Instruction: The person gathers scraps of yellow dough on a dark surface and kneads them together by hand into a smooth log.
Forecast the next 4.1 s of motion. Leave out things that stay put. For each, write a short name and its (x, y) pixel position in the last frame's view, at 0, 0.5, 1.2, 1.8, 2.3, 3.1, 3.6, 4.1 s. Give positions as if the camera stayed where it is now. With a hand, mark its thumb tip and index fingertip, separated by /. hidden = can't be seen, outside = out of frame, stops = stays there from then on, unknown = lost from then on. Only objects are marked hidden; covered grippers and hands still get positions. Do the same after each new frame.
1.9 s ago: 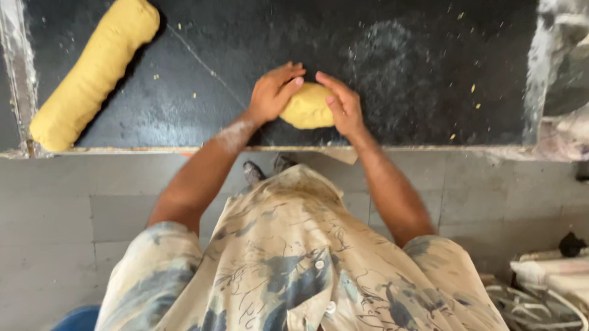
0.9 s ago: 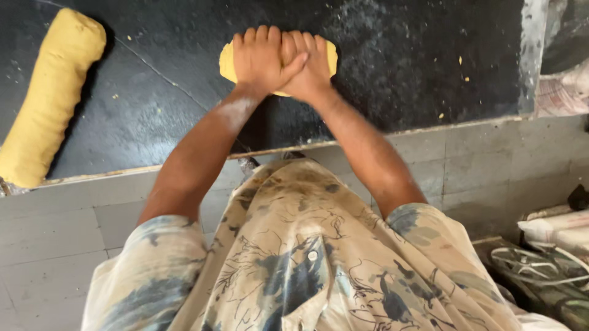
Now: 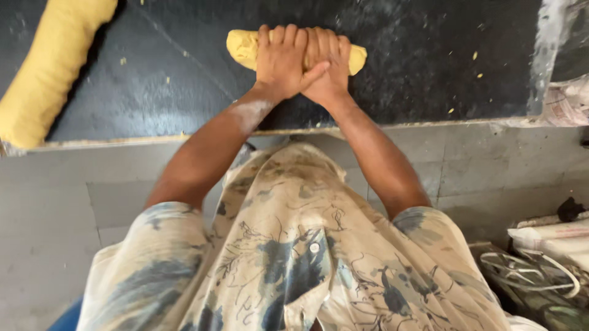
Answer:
smaller yellow dough log: (296, 53) (299, 91) (299, 30) (288, 25) (293, 63) (314, 81) (307, 91) (305, 93)
left hand: (330, 71)/(303, 43) (330, 100)/(308, 67) (339, 22)/outside (323, 5)/outside (316, 124)/(293, 67) (307, 107)/(283, 58) (341, 98)/(316, 52) (339, 88)/(313, 44)
right hand: (297, 65)/(306, 40) (301, 89)/(310, 69) (310, 24)/(322, 1) (278, 28)/outside (289, 107)/(304, 69) (294, 101)/(302, 63) (321, 92)/(337, 61) (322, 90)/(321, 57)

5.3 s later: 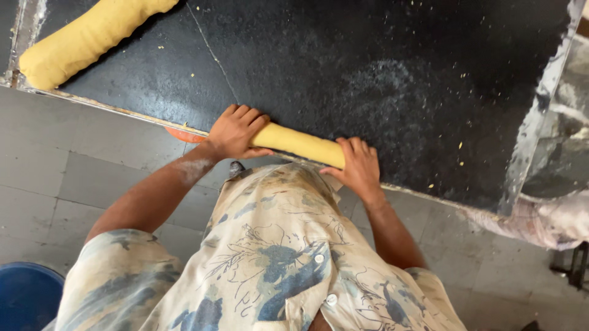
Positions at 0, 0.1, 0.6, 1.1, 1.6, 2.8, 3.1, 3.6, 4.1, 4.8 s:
smaller yellow dough log: (296, 143) (300, 151) (330, 172) (529, 166) (574, 121) (568, 103) stops
larger yellow dough log: (92, 35) (92, 35) (92, 35) (92, 35) (92, 35) (92, 35) (221, 42) (255, 71) (258, 119) (265, 104)
left hand: (274, 154)/(268, 121) (273, 160)/(269, 125) (266, 166)/(268, 141) (452, 123)/(468, 84) (420, 114)/(422, 101) (246, 119)/(233, 99) (208, 73)/(171, 35) (236, 122)/(210, 88) (238, 138)/(216, 110) (253, 136)/(221, 117)
right hand: (321, 174)/(339, 139) (321, 180)/(338, 144) (317, 186)/(322, 159) (420, 164)/(453, 150) (419, 86)/(462, 65) (348, 87)/(365, 62) (250, 42)/(256, 7) (289, 92)/(296, 63) (286, 132)/(290, 93) (300, 87)/(303, 39)

